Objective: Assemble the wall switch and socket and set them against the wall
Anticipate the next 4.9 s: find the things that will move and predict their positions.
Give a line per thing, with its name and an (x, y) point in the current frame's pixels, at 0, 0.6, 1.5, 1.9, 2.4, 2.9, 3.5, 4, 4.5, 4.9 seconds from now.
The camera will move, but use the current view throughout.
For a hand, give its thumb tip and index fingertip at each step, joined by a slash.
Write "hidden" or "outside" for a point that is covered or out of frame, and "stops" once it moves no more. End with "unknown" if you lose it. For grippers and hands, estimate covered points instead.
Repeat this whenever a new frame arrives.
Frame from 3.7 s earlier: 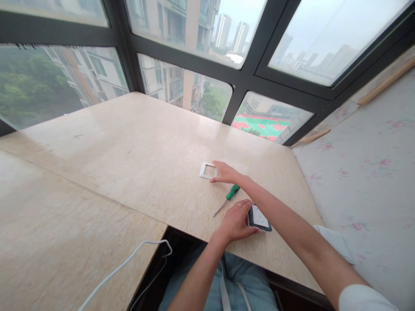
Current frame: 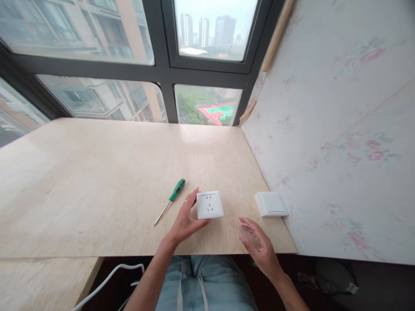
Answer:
wall socket module: (209, 204) (239, 198) stops
white square socket cover frame: (210, 205) (239, 198) stops
left hand: (208, 219)/(198, 190) (237, 210)/(231, 183) (231, 201)/(231, 188) (232, 203)/(229, 189) (232, 203)/(229, 190) (233, 203)/(229, 189) (234, 203)/(229, 189) stops
right hand: (242, 236)/(241, 219) (248, 228)/(245, 219) (237, 205)/(246, 189) (237, 205)/(246, 189) (237, 204)/(245, 189) (238, 203)/(248, 189) stops

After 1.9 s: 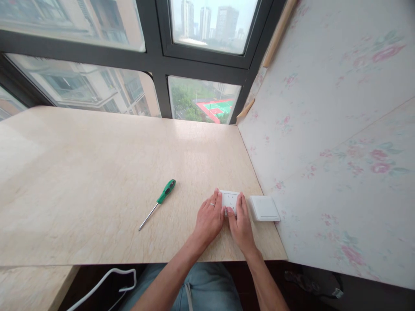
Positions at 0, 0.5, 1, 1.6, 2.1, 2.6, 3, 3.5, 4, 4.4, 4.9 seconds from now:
left hand: (224, 208)/(222, 192) (224, 207)/(221, 193) (225, 207)/(222, 192) (226, 208)/(221, 192) (227, 209)/(221, 191) (228, 211)/(222, 192) (228, 209)/(221, 192) (231, 210)/(223, 191) (229, 214)/(223, 191) stops
right hand: (229, 209)/(240, 193) (229, 208)/(239, 192) (230, 208)/(241, 193) (231, 208)/(239, 193) (232, 207)/(240, 193) (233, 207)/(240, 193) (233, 207)/(239, 193) (234, 206)/(238, 192) (236, 205)/(240, 191) (241, 205)/(241, 192) (238, 206)/(241, 193)

